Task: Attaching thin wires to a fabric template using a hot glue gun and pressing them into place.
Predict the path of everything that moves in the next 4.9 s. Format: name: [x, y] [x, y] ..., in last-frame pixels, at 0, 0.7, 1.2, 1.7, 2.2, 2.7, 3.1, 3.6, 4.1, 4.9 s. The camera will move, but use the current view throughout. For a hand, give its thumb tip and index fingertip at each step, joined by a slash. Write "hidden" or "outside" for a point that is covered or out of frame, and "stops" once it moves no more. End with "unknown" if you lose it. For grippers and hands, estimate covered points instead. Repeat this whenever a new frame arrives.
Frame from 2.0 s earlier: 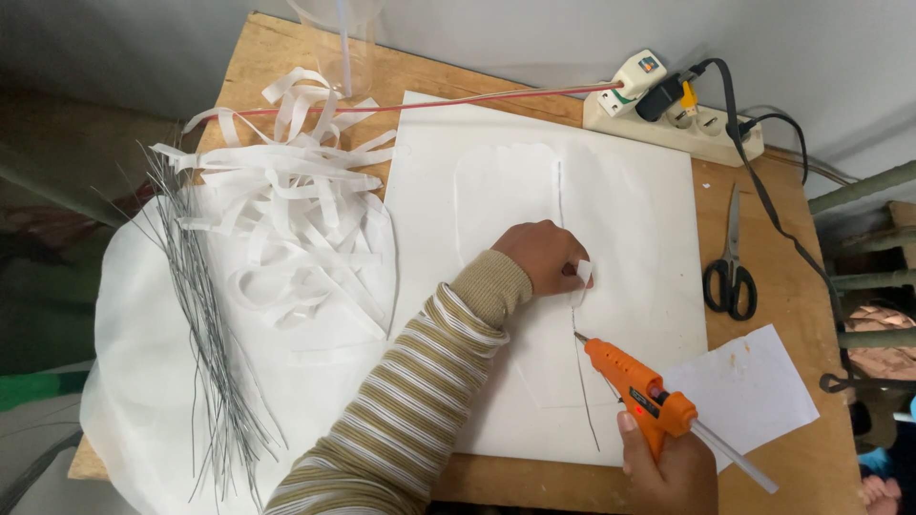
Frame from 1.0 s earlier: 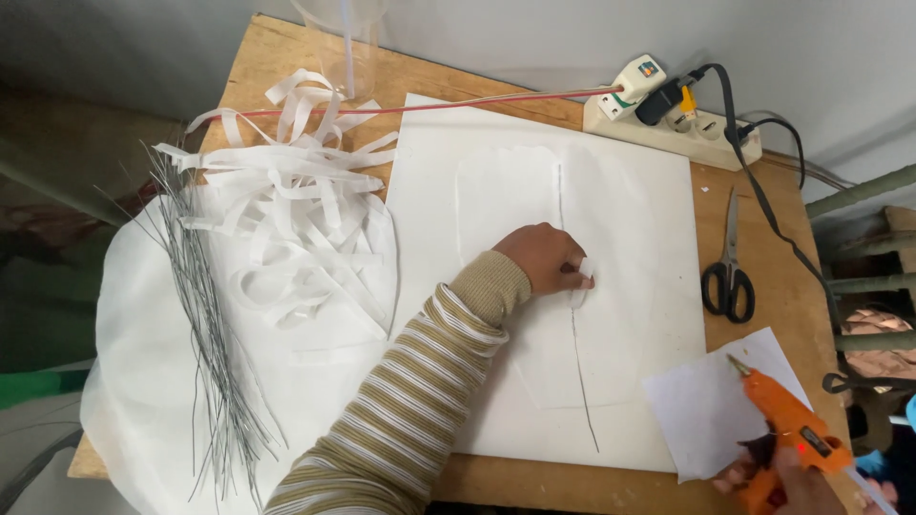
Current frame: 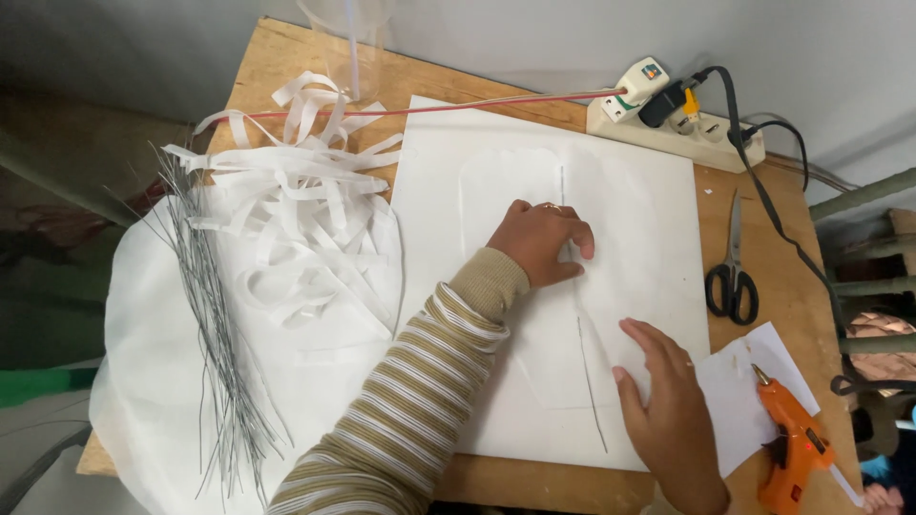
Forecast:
white fabric strip: [575, 269] [579, 293] [578, 301] [578, 303] [580, 301] [579, 295] [577, 299] stops
left hand: [580, 271]/[586, 258] [570, 287]/[565, 275] [570, 287]/[568, 273] [570, 284]/[570, 268] [572, 287]/[570, 266] stops
right hand: [624, 372]/[629, 328] [572, 340]/[592, 316] [602, 352]/[584, 331] [607, 356]/[590, 339] [625, 357]/[580, 324] [625, 343]/[575, 307] [626, 364]/[577, 315] [623, 379]/[596, 313] [637, 378]/[607, 315] [633, 395]/[598, 340]

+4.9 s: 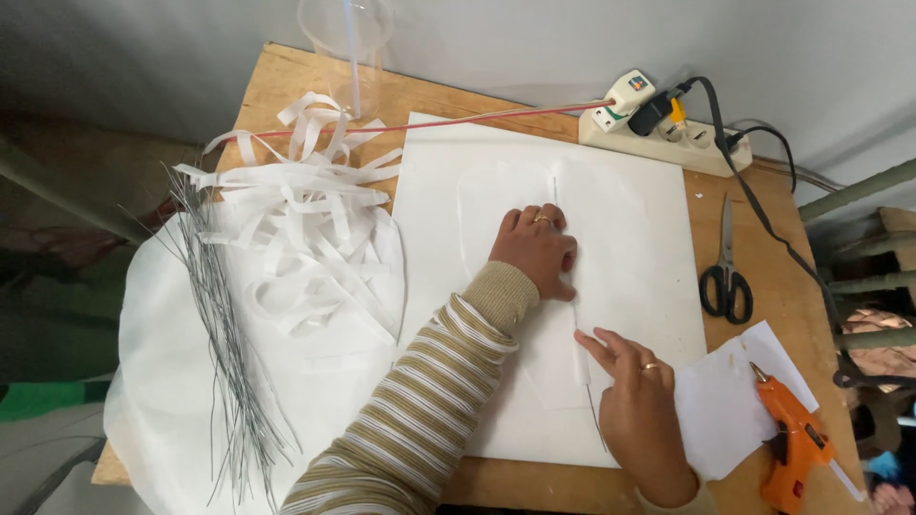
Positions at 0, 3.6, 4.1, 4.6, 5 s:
orange hot glue gun: [796, 422] [749, 434] [704, 422] [675, 416] [675, 415]
white fabric strip: [575, 306] [573, 315] [573, 328] stops
left hand: [569, 297]/[562, 274] [572, 366]/[564, 363] [563, 338]/[570, 325] [564, 324]/[567, 322] [564, 323]/[567, 323]
right hand: [631, 395]/[595, 342] [717, 475]/[706, 445] [680, 461]/[664, 419] [648, 433]/[634, 426] [649, 432]/[635, 422]

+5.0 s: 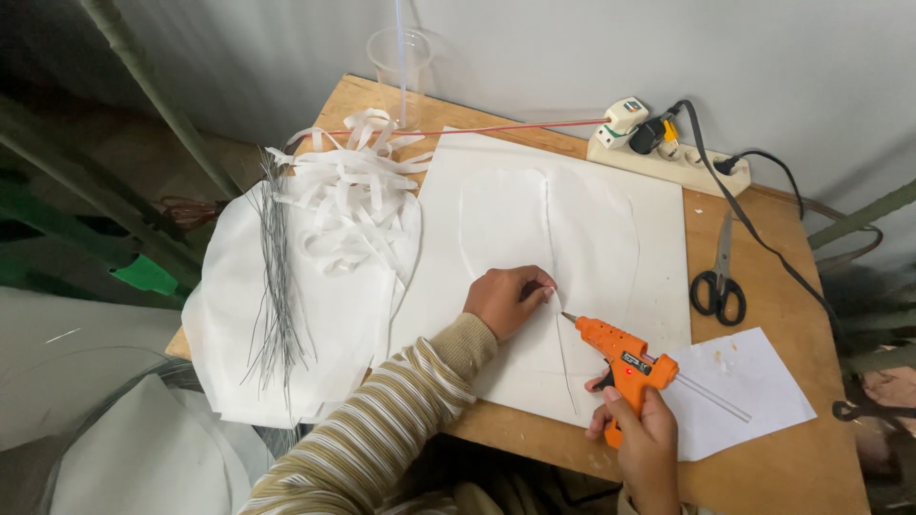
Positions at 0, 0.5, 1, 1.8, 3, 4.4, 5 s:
orange hot glue gun: [625, 358] [627, 358] [621, 353] [615, 360] [608, 359] [605, 369] [606, 371]
right hand: [611, 387]/[602, 380] [612, 391]/[604, 385] [606, 388]/[597, 382] [602, 397]/[591, 396] [595, 395]/[586, 400] [591, 406]/[586, 395] [594, 407]/[589, 398]

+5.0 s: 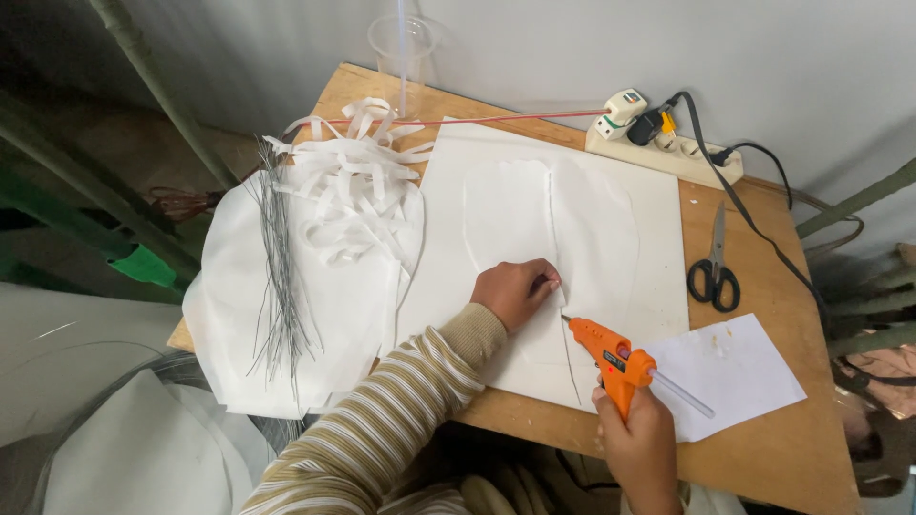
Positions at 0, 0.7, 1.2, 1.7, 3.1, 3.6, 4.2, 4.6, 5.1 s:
orange hot glue gun: [613, 358] [614, 362] [614, 365] [610, 357] [618, 361] [612, 360] [613, 362] [614, 366] [625, 375]
right hand: [602, 393]/[595, 384] [602, 398]/[599, 394] [603, 400]/[599, 400] [599, 394]/[599, 396] [607, 401]/[601, 384] [600, 396]/[591, 390] [601, 398]/[594, 393] [604, 404]/[597, 397] [614, 413]/[600, 406]

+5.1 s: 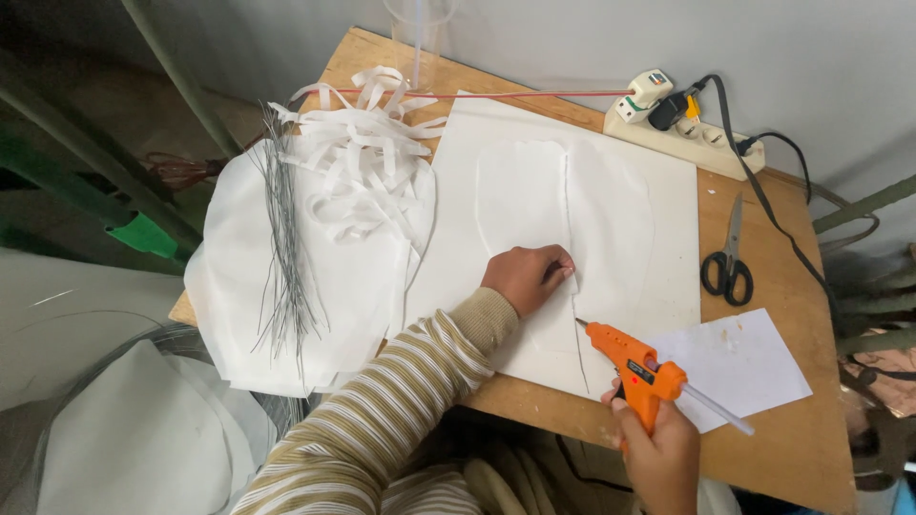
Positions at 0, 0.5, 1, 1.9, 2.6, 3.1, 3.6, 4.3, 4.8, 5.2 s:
orange hot glue gun: [637, 366] [786, 395] stops
white fabric strip: [574, 280] [573, 278] [571, 283] [573, 290] [571, 293] [569, 290] [569, 301] [572, 287] stops
left hand: [566, 269]/[566, 271] [567, 260]/[565, 270] [555, 271]/[565, 270] [554, 282]/[561, 274] [556, 279]/[566, 282] [562, 276]/[561, 275] [567, 290]/[565, 276] [565, 314]/[566, 284] [556, 297]/[567, 283] [554, 297]/[564, 283]
right hand: [624, 404]/[610, 396] [770, 415]/[756, 433] [770, 402]/[772, 450] [609, 321]/[576, 296] [618, 343]/[578, 306] [590, 343]/[569, 309] [598, 371]/[572, 342] [597, 345]/[568, 312] [598, 364]/[572, 330] [588, 358]/[576, 330]

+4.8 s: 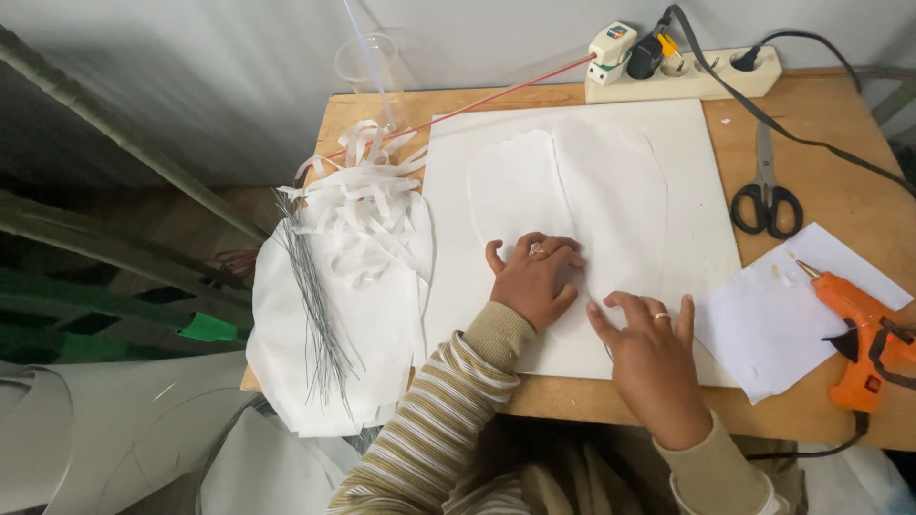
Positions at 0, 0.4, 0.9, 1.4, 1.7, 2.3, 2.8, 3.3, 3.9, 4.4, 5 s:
orange hot glue gun: [873, 326] [873, 326] [873, 326] [873, 326] [873, 326] [873, 326] [873, 326] [873, 326] [841, 345] [707, 341] [666, 330]
left hand: [565, 287]/[575, 269] [564, 288]/[573, 270] [589, 305]/[574, 270] [578, 306]/[575, 272] [572, 302]/[583, 265] [574, 310]/[586, 297] [577, 313]/[581, 301] [597, 319]/[585, 294] [577, 298]/[592, 289] [584, 288]/[581, 290] [582, 287]/[583, 290]
right hand: [629, 343]/[592, 316] [612, 341]/[591, 316] [641, 358]/[602, 321] [616, 342]/[586, 309] [663, 359]/[628, 328] [614, 352]/[626, 362] [608, 348]/[620, 361] [842, 367]/[884, 391] [842, 394]/[831, 390] [702, 405]/[687, 361] [662, 383]/[650, 359]

